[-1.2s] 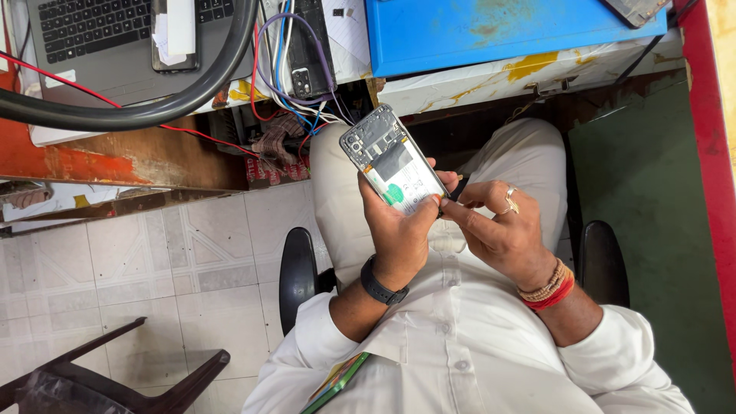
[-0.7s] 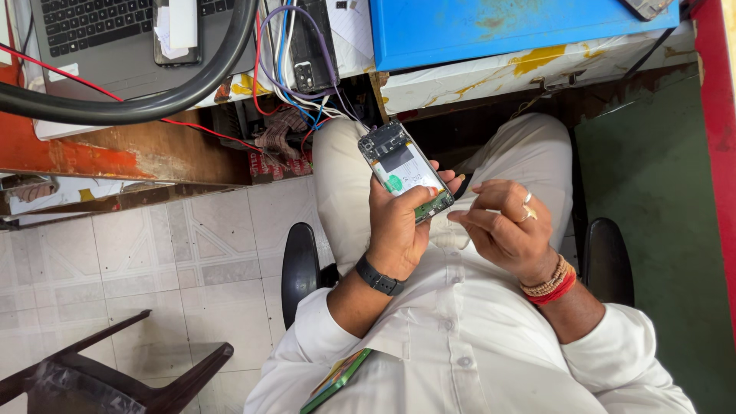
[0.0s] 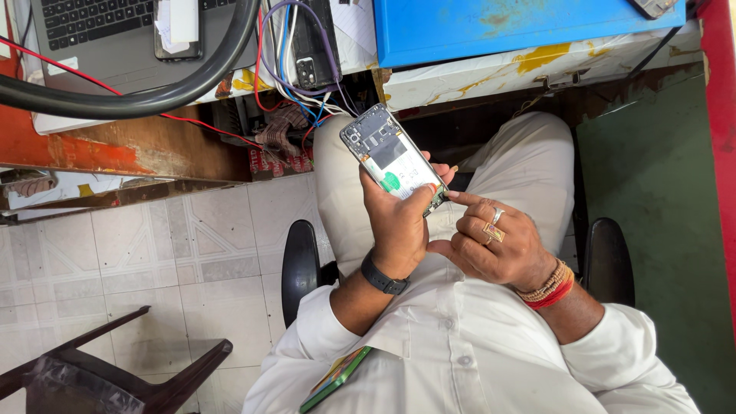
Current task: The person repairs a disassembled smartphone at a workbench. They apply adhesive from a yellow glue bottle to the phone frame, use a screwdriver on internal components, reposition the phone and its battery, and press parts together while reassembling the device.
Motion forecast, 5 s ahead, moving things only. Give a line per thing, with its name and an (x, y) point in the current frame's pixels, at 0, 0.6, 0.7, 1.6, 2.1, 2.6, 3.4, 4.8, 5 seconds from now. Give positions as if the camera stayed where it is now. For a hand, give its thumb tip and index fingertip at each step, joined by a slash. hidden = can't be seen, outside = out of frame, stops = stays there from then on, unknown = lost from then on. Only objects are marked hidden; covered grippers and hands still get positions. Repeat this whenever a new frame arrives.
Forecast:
smartphone with exposed battery: (393, 161) (393, 157) (395, 156) (408, 167) (417, 169) (413, 168) (411, 166) (386, 121) (387, 120)
left hand: (431, 185)/(395, 145) (433, 187)/(399, 147) (433, 188)/(399, 147) (437, 191)/(415, 150) (433, 188)/(420, 147) (420, 177)/(413, 147) (402, 174)/(412, 141) (370, 168)/(404, 70) (390, 168)/(429, 67)
right hand: (427, 244)/(472, 245) (430, 243)/(473, 247) (431, 244)/(472, 247) (447, 226)/(471, 213) (451, 220)/(463, 193) (449, 218)/(453, 203) (450, 215)/(451, 204) (455, 161)/(447, 168) (459, 151)/(455, 159)

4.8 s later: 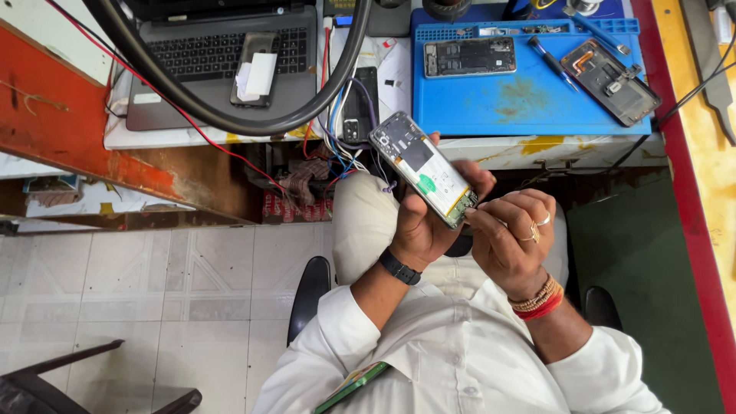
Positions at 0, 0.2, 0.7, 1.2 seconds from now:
smartphone with exposed battery: (423, 170) (424, 169) (442, 154) (451, 162)
left hand: (408, 203)/(440, 135) (424, 206)/(460, 135) (466, 198)/(465, 141) (472, 202)/(451, 147)
right hand: (475, 208)/(469, 211) (478, 201)/(476, 206) (474, 212)/(485, 192) (471, 173)/(469, 174)

